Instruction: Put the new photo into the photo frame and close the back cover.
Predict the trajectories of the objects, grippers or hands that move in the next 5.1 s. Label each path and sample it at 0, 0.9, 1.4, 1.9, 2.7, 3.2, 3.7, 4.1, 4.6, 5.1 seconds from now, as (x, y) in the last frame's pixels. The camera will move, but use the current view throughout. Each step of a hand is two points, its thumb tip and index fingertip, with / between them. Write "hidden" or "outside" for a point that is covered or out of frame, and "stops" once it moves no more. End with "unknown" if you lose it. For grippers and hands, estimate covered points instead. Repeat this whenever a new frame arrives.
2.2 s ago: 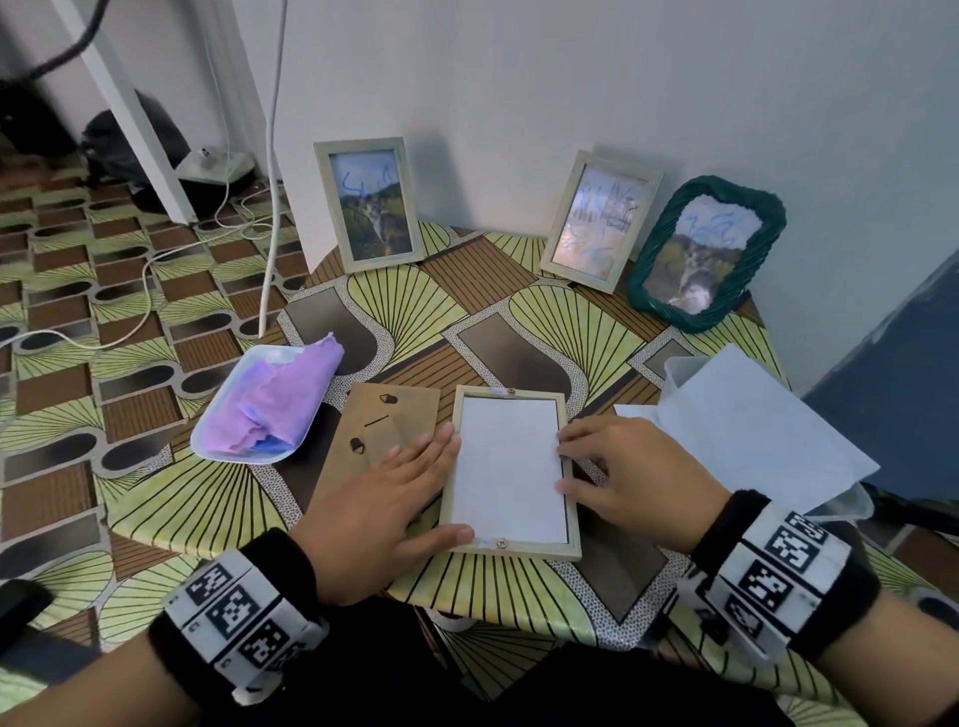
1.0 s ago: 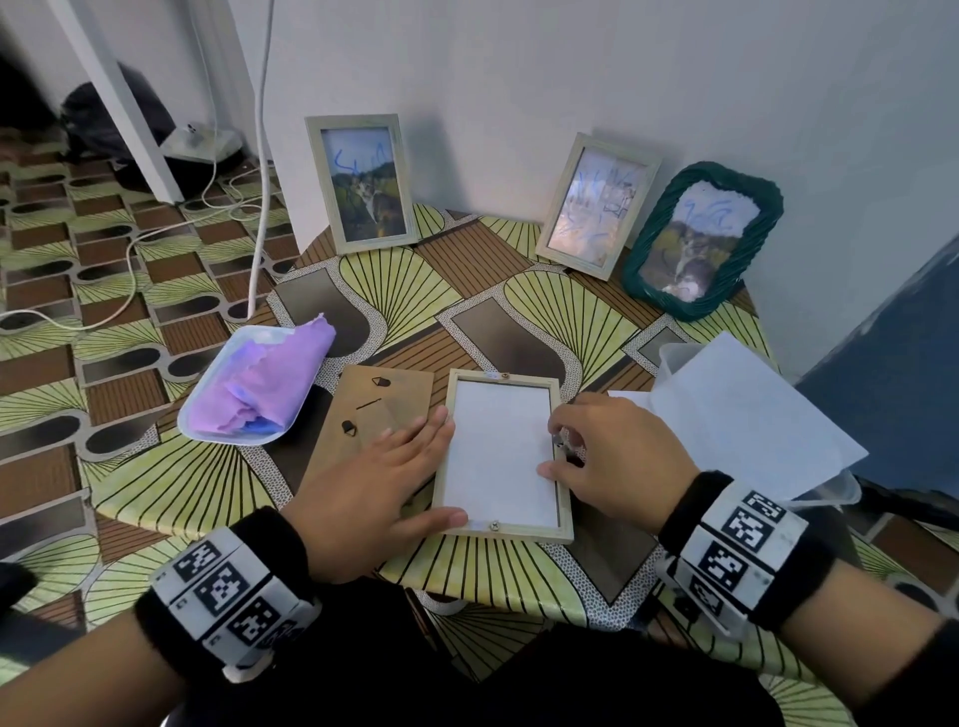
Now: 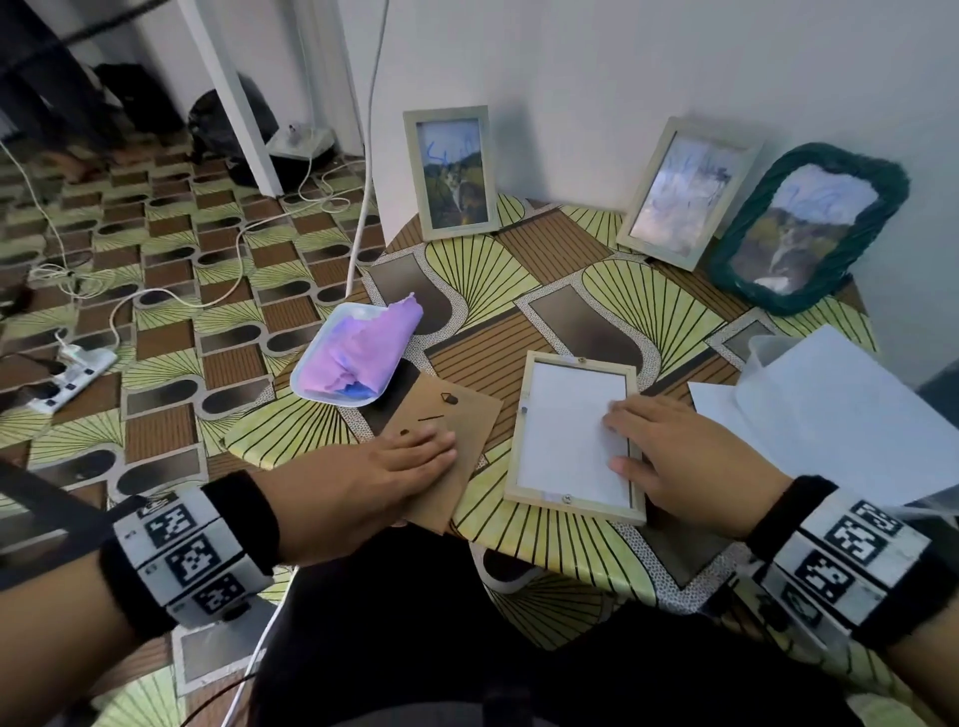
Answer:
light wooden frame with collage photo: (577, 435) (597, 439) (579, 434) (583, 433) (572, 438) (571, 439) (572, 439) (572, 439) (574, 439) (554, 447)
brown frame back cover: (432, 450) (545, 418) (581, 428) (585, 431) (572, 437) (571, 438) (572, 438) (572, 438) (574, 439) (554, 447)
left hand: (416, 504)/(462, 445) (531, 472)/(588, 428) (621, 544)/(618, 441) (596, 492)/(613, 435) (530, 455)/(534, 373) (532, 455)/(556, 397) (530, 457)/(549, 388) (527, 459)/(545, 403) (495, 567)/(504, 492) (486, 477)/(488, 401)
right hand: (608, 455)/(597, 415) (632, 456)/(620, 399) (634, 459)/(622, 403) (634, 460)/(623, 401) (624, 468)/(628, 440) (621, 467)/(637, 469) (618, 443)/(613, 432) (605, 423)/(613, 416) (582, 411)/(567, 358) (598, 428)/(613, 426)

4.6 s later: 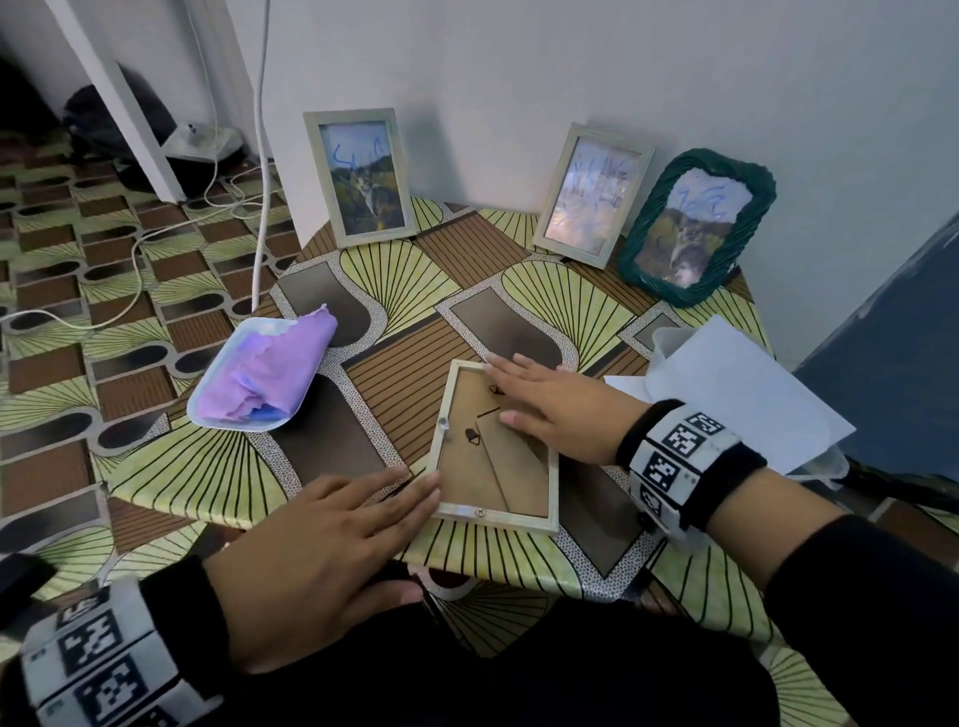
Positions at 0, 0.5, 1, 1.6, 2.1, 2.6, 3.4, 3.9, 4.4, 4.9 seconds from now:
light wooden frame with collage photo: (496, 444) (477, 454) (481, 445) (481, 443) (481, 444) (482, 445) (484, 444) (491, 369) (463, 405) (451, 439)
brown frame back cover: (496, 444) (477, 454) (481, 444) (481, 441) (482, 443) (482, 443) (484, 443) hidden hidden hidden
left hand: (418, 587)/(428, 506) (403, 495)/(408, 413) (424, 458)/(419, 376) (418, 491)/(410, 389) (422, 473)/(425, 391) (422, 478)/(436, 396) (441, 483)/(464, 412) (415, 372)/(450, 331) (401, 400)/(429, 358) (374, 422)/(389, 374)
right hand: (504, 414)/(487, 362) (518, 430)/(535, 426) (553, 477)/(551, 427) (546, 470)/(552, 437) (549, 470)/(559, 441) (546, 476)/(538, 431) (540, 404)/(548, 431) (620, 344)/(590, 356) (562, 356)/(532, 352) (489, 415)/(481, 378)

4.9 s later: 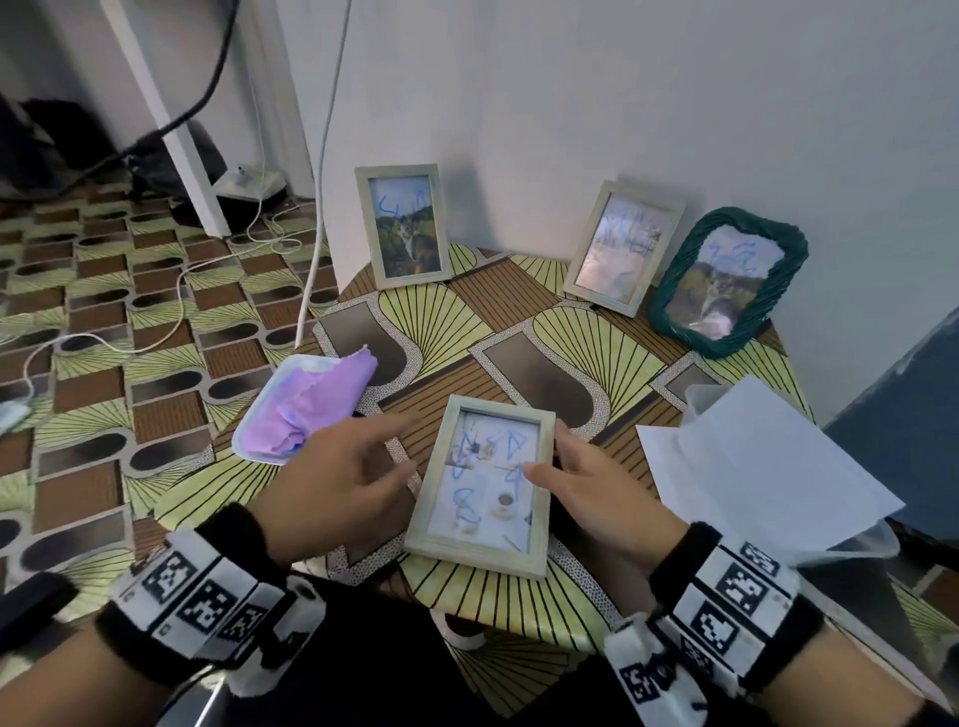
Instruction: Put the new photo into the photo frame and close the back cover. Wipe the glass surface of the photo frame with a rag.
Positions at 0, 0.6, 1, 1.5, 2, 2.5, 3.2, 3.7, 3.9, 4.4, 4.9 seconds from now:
purple rag: (310, 403) (313, 396) (314, 396) (372, 383) (470, 464) (449, 491) (470, 484) (462, 459) (459, 461) (461, 475) (461, 502)
left hand: (412, 464)/(429, 417) (328, 458)/(331, 394) (307, 443)/(326, 401) (358, 390)/(364, 410) (501, 523)/(496, 468) (417, 519)/(424, 418) (427, 546)/(435, 426) (433, 556)/(438, 415) (432, 561)/(439, 414) (443, 552)/(451, 422) (443, 556)/(444, 406)
right hand: (524, 462)/(516, 424) (495, 475)/(505, 435) (494, 478)/(489, 446) (500, 472)/(489, 439) (528, 454)/(497, 434) (451, 460)/(455, 431) (476, 509)/(446, 462) (460, 504)/(439, 451) (481, 488)/(442, 459) (475, 527)/(442, 483) (488, 536)/(438, 521)

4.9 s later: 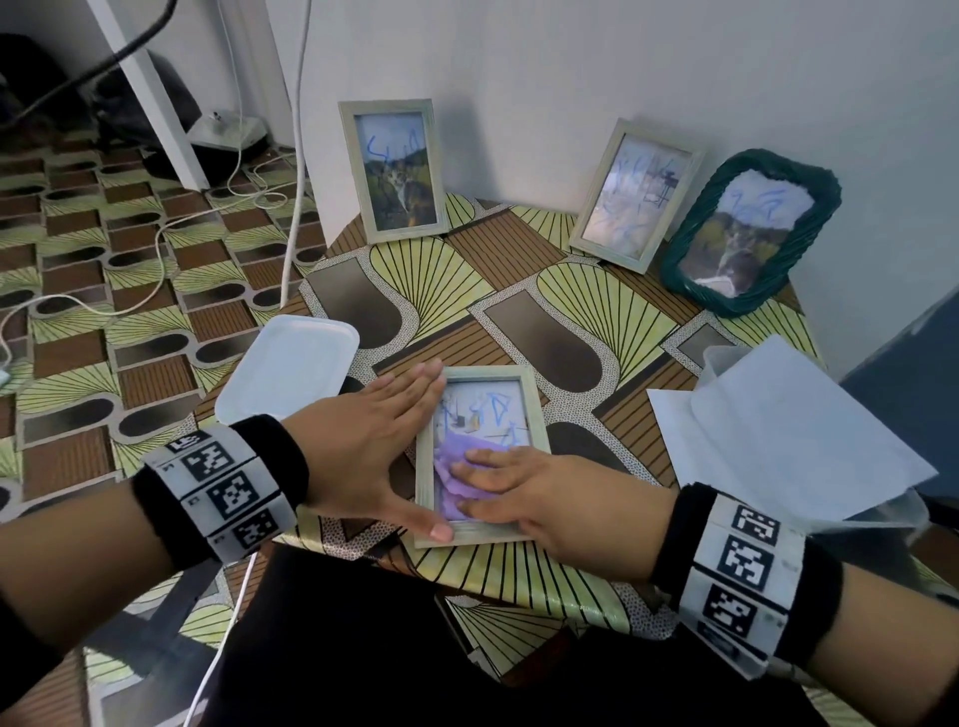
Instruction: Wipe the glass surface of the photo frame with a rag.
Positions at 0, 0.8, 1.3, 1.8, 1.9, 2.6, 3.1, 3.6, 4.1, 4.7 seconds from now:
purple rag: (466, 474) (494, 415) (457, 409) (462, 474) (463, 483) (494, 424) (473, 417) (459, 489) (500, 461) (447, 427)
right hand: (494, 508)/(440, 492) (520, 443)/(477, 415) (474, 433)/(436, 399) (486, 485)/(441, 488) (494, 506)/(445, 504) (512, 440)/(495, 438) (478, 412)/(490, 428) (486, 513)/(446, 517) (499, 485)/(497, 466) (459, 425)/(460, 444)

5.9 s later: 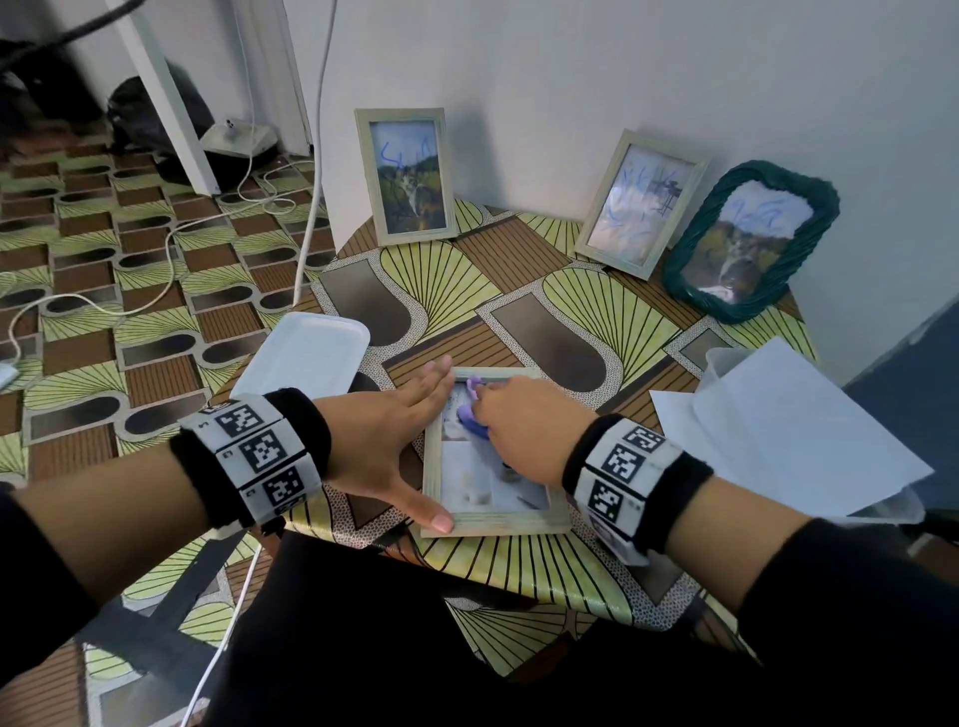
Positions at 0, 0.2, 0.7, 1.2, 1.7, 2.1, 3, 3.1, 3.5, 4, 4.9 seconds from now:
light wooden frame with collage photo: (491, 450) (491, 449) (491, 450) (496, 450) (494, 450) (492, 453) (491, 448) (492, 449) (492, 449) (493, 446) (571, 289)
purple rag: (474, 408) (461, 411) (510, 468) (465, 408) (502, 415) (526, 426) (301, 377) (308, 388) (316, 383) (308, 391) (308, 391)
left hand: (448, 527)/(458, 366) (450, 526)/(459, 365) (449, 532)/(459, 362) (450, 529)/(461, 365) (456, 506)/(462, 359) (539, 466)/(554, 391) (267, 371)/(291, 354) (271, 415)/(313, 369) (346, 409)/(346, 323) (459, 471)/(453, 446) (493, 293)/(508, 267)
right hand: (492, 429)/(481, 420) (462, 443)/(450, 435) (536, 481)/(504, 481) (493, 420)/(488, 420) (527, 384)/(514, 369) (606, 382)/(546, 396) (530, 396)/(531, 377) (528, 393)/(528, 378) (546, 404)/(538, 385) (538, 440)/(519, 415) (642, 281)/(603, 282)

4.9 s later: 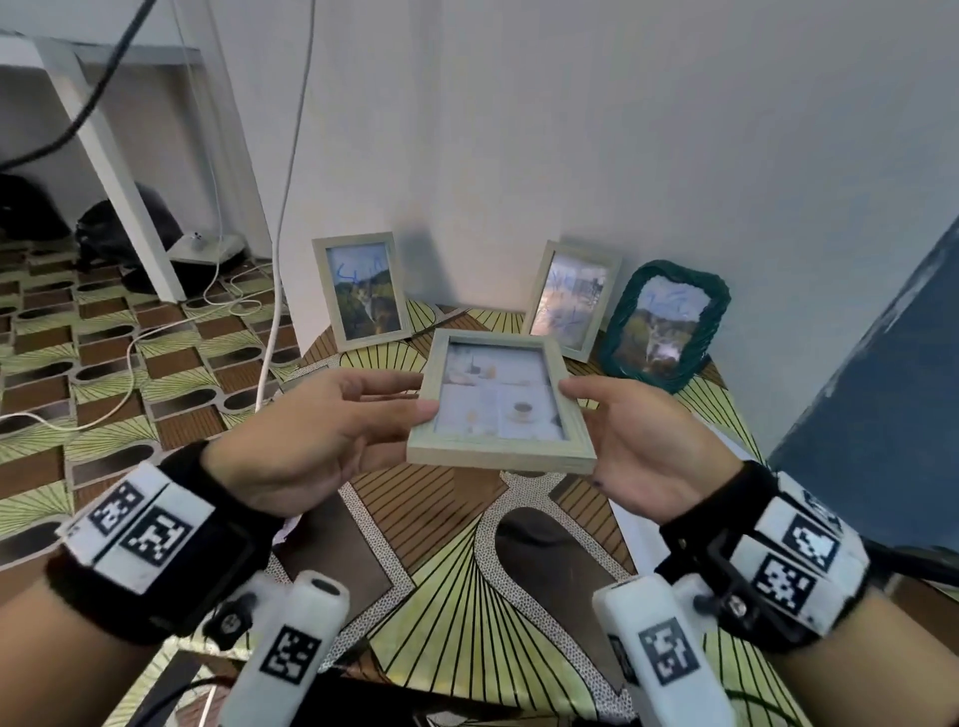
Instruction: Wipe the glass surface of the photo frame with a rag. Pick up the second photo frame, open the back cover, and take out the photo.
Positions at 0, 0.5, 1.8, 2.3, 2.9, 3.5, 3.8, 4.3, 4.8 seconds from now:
light wooden frame with collage photo: (498, 399) (475, 342) (467, 290) (469, 279) (479, 273) stops
light wooden frame with cat photo: (363, 291) (363, 291) (363, 291) (363, 291) (364, 291) (393, 272) (435, 308) (491, 463) (501, 531)
left hand: (427, 412)/(443, 382) (430, 385)/(424, 287) (437, 300)/(430, 261) (398, 266)/(403, 245) (342, 308)/(319, 277) (356, 303)/(340, 254) (376, 351)/(370, 286) (420, 499)/(430, 423) (453, 537)/(465, 522)
right hand: (558, 385)/(529, 386) (530, 318)/(524, 291) (503, 269)/(498, 254) (496, 244)/(507, 232) (398, 273)/(398, 272) (436, 252)/(432, 253) (499, 298)/(484, 287) (553, 439)/(530, 443) (546, 502)/(532, 500)

